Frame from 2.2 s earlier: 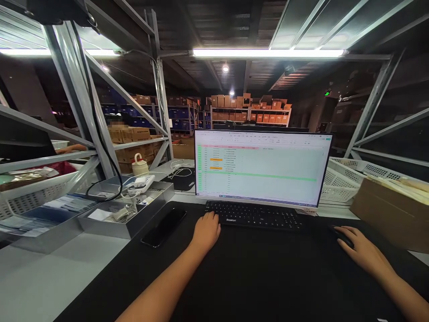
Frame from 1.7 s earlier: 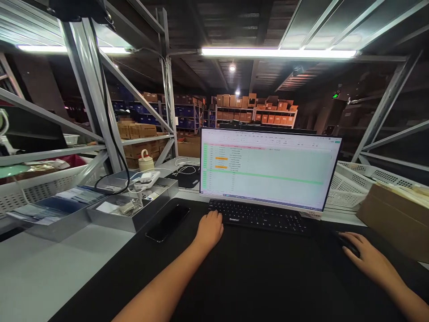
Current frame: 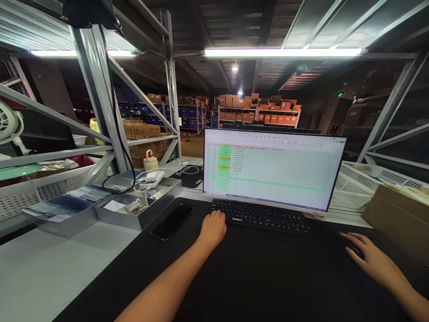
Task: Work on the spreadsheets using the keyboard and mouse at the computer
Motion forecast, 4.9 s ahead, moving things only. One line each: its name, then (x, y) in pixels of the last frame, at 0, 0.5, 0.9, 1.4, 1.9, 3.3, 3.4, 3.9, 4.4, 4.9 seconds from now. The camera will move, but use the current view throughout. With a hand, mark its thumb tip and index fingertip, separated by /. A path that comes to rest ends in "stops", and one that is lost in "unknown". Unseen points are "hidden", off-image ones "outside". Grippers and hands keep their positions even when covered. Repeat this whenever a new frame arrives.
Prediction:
left hand: (223, 224)/(225, 218) (223, 223)/(224, 219) (223, 223)/(223, 218) (223, 223)/(224, 218) (223, 224)/(223, 218) (212, 213)/(216, 210) (208, 214)/(212, 209) (211, 212)/(215, 213) stops

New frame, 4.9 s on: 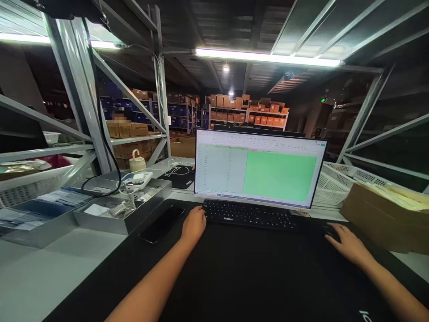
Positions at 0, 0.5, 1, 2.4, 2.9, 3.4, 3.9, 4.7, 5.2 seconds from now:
left hand: (202, 215)/(206, 214) (214, 221)/(213, 217) stops

